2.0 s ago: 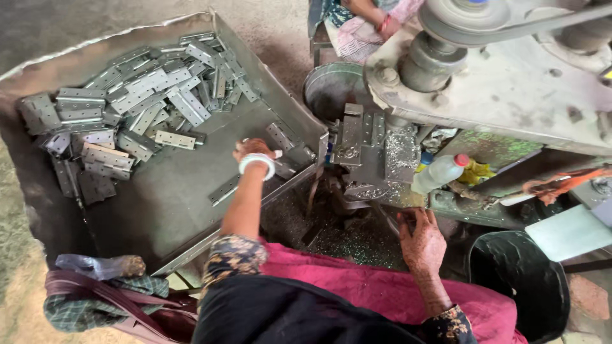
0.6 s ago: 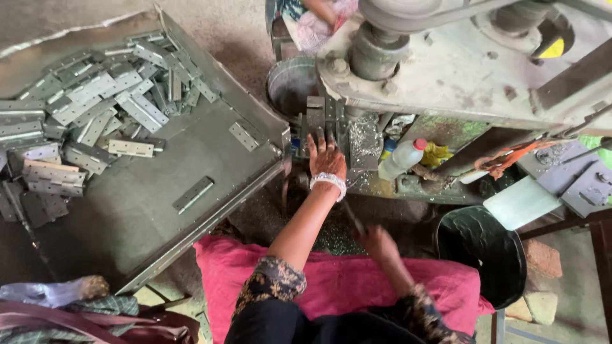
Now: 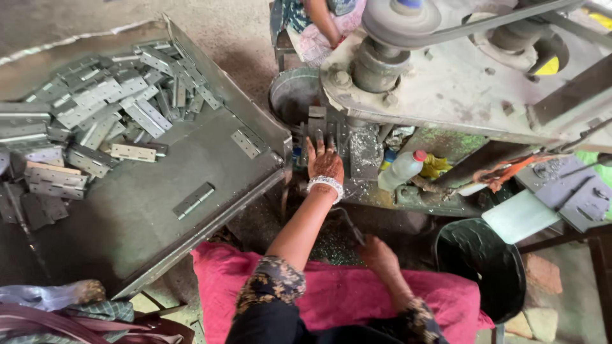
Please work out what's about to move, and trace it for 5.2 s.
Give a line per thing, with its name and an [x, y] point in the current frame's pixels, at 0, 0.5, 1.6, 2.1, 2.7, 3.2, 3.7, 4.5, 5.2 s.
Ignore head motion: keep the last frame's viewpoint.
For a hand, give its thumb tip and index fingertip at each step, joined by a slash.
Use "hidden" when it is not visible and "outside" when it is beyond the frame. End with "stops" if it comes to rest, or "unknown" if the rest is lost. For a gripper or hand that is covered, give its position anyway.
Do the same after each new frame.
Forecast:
metal lever handle: [355, 230] [353, 222] [353, 235] [354, 231] [355, 233] [357, 218] [371, 237] [358, 226] [353, 231]
steel butt hinge: [332, 141] [332, 139] [332, 156] [334, 146] [335, 132] [337, 130] [337, 130] [337, 130] hidden
steel butt hinge: [194, 201] [194, 201] [194, 201] [194, 201] [194, 201] [193, 195] [311, 191] [333, 174] [332, 146]
left hand: [335, 162]/[334, 153] [337, 163]/[333, 150] [347, 174]/[337, 155] [337, 166]/[334, 158] [339, 156]/[336, 146] [198, 187]/[192, 180] [310, 192]/[309, 179] [347, 189]/[336, 170] [343, 164]/[335, 154]
right hand: [354, 244]/[363, 243] [358, 233]/[375, 223] [356, 241]/[369, 244] [352, 244]/[365, 245] [357, 241]/[360, 242] [359, 230]/[371, 227] [319, 217]/[328, 194] [360, 237]/[372, 228] [357, 239]/[369, 233]

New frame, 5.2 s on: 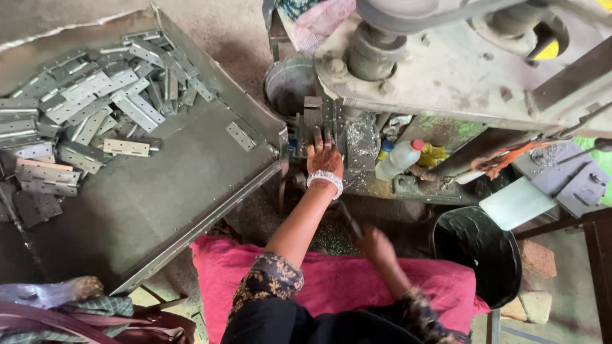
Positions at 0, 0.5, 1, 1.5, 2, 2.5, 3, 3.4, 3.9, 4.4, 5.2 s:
metal lever handle: [351, 222] [353, 225] [355, 221] [361, 207] [355, 213] [359, 216] [356, 208] [356, 209] [354, 209] [353, 209] [355, 221]
steel butt hinge: [329, 137] [329, 136] [328, 125] [343, 140] [335, 146] [331, 142] [322, 126] [320, 131] [320, 126] [329, 138] [327, 140]
left hand: [340, 155]/[332, 145] [322, 146]/[318, 129] [334, 151]/[329, 145] [353, 147]/[348, 135] [342, 162]/[335, 158] [341, 158]/[337, 157] [321, 139]/[320, 117] [325, 148]/[320, 136] [321, 133]/[317, 127] [333, 158]/[330, 150] [326, 160]/[330, 146]
right hand: [355, 229]/[367, 223] [353, 229]/[366, 227] [351, 229]/[365, 219] [363, 207]/[373, 195] [352, 227]/[365, 219] [365, 226]/[372, 223] [362, 222]/[374, 217] [360, 223]/[372, 217] [358, 222]/[370, 217] [358, 225]/[369, 218] [357, 229]/[370, 230]

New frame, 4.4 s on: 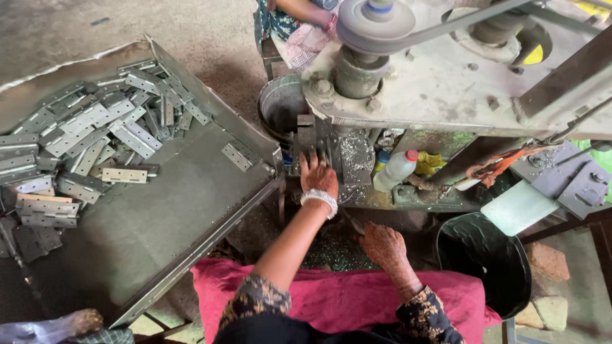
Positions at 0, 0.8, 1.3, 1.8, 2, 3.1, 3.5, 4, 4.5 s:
metal lever handle: [352, 223] [354, 237] [353, 233] [354, 229] [351, 236] [360, 213] stops
left hand: [330, 172]/[327, 163] [323, 175]/[326, 160] [329, 174]/[329, 160] [329, 165]/[326, 148] [327, 165]/[324, 150] [268, 231]/[262, 216] [282, 237]/[274, 224] [279, 238]/[270, 222] [273, 238]/[267, 223]
right hand: [360, 238]/[370, 230] [359, 241]/[372, 241] [358, 246]/[371, 241] [357, 245]/[373, 247] [358, 241]/[371, 241] [315, 259]/[318, 262] [310, 273]/[316, 271] [316, 288]/[321, 284] [312, 290]/[316, 286]

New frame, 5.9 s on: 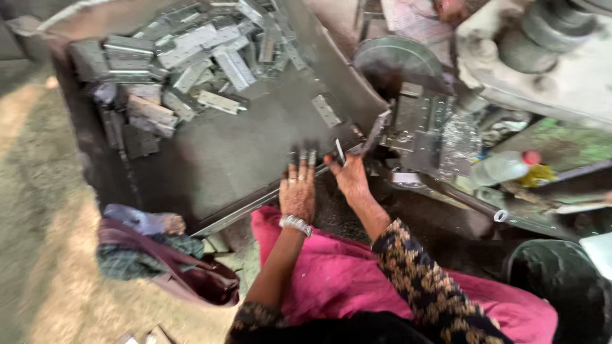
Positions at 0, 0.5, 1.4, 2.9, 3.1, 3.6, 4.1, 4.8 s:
metal lever handle: [464, 199] [464, 199] [464, 199] [464, 199] [464, 199] [464, 199] [439, 207] [417, 225]
steel butt hinge: hidden hidden hidden [381, 218] [390, 223] [420, 167] [411, 135] [410, 137]
left hand: [315, 191]/[310, 160] [312, 194]/[296, 172] [324, 226]/[326, 214] [377, 215]/[378, 211] [382, 212]/[382, 209] [393, 181]/[413, 163] [412, 161]/[403, 149] [415, 159]/[411, 143]
right hand: [324, 156]/[335, 152] [341, 227]/[350, 229] [324, 251]/[330, 246] [380, 227]/[383, 203] [404, 228]/[399, 212] [433, 184]/[438, 170] [433, 222]/[436, 221] [409, 234]/[421, 239]

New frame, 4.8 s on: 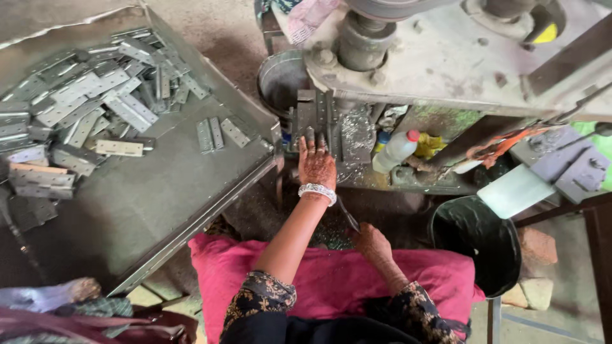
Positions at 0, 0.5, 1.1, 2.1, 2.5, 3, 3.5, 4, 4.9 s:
metal lever handle: [348, 217] [351, 206] [349, 214] [347, 199] [348, 198] [348, 213] [348, 216] [349, 206] [356, 194]
steel butt hinge: [323, 140] [323, 136] [323, 121] [327, 136] [326, 136] [326, 139] [324, 133] [323, 117] [329, 115]
left hand: [332, 157]/[327, 144] [330, 153]/[326, 137] [332, 142]/[328, 130] [337, 143]/[333, 146] [335, 155]/[322, 142] [333, 154]/[324, 141] [331, 151]/[329, 135] [328, 142]/[324, 134] [220, 137]/[213, 136]
right hand: [349, 226]/[361, 227] [348, 223]/[365, 225] [353, 225]/[361, 224] [349, 208]/[357, 196] [343, 215]/[357, 208] [348, 223]/[356, 221] [349, 219]/[362, 218] [350, 224]/[362, 223] [362, 191]/[371, 185]

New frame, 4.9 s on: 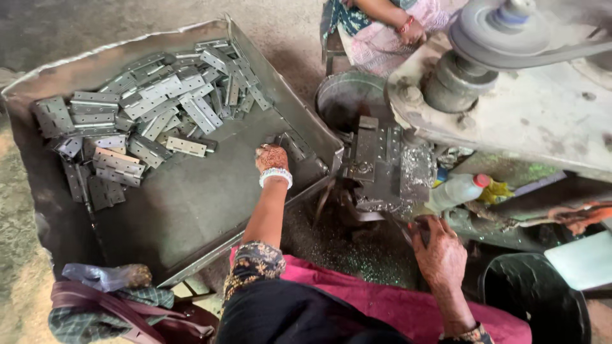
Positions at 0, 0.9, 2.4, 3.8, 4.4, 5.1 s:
metal lever handle: [404, 227] [412, 213] [391, 236] [390, 234] [393, 234] [388, 246]
steel butt hinge: [271, 148] [384, 181] [380, 148] [374, 177] [380, 166] [379, 159]
left hand: [273, 147]/[267, 145] [365, 184]/[375, 172] [377, 171]/[377, 157] [384, 192]/[375, 177] [386, 186]/[376, 173] [379, 181]/[380, 170]
right hand: [412, 227]/[422, 221] [394, 198]/[409, 186] [387, 256]/[403, 260] [389, 243]/[405, 237] [387, 254]/[401, 257] [389, 255]/[403, 256]

